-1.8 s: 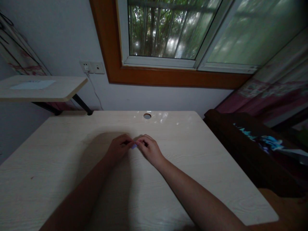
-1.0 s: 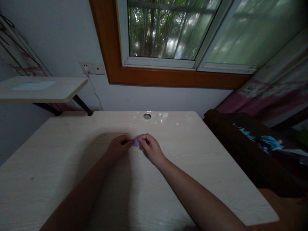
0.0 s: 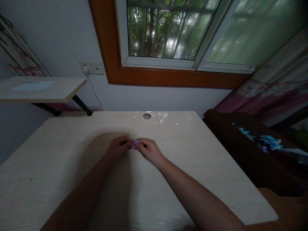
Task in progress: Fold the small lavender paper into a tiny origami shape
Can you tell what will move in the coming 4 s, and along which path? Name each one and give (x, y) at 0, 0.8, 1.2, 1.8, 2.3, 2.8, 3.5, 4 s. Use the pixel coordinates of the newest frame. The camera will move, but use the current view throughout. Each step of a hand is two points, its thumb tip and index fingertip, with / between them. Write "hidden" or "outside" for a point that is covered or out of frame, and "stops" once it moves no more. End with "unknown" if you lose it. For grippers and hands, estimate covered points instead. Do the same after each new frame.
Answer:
right hand: (135, 144)/(134, 147) (140, 139)/(138, 144) (137, 142)/(135, 146) (140, 139)/(137, 145) (137, 143)/(135, 142) (137, 143)/(134, 141) (137, 143)/(135, 146) (140, 143)/(137, 145)

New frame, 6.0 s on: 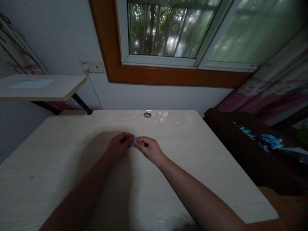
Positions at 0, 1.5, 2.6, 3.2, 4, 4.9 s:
right hand: (135, 145)/(133, 143) (137, 143)/(137, 146) (137, 145)/(136, 148) (140, 139)/(140, 143) (139, 142)/(137, 145) (138, 141)/(136, 141)

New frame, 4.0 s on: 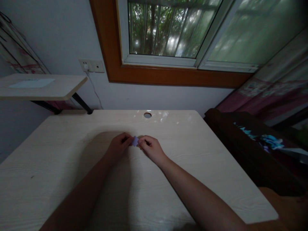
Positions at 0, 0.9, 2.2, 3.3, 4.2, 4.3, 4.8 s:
left hand: (133, 139)/(132, 142) (134, 140)/(132, 140) (134, 140)/(131, 134) (132, 138)/(130, 132) (135, 143)/(134, 140) (135, 143)/(134, 140) (135, 145)/(135, 144)
right hand: (140, 142)/(138, 144) (139, 141)/(137, 141) (139, 142)/(138, 142) (139, 141)/(139, 136) (140, 141)/(138, 141) stops

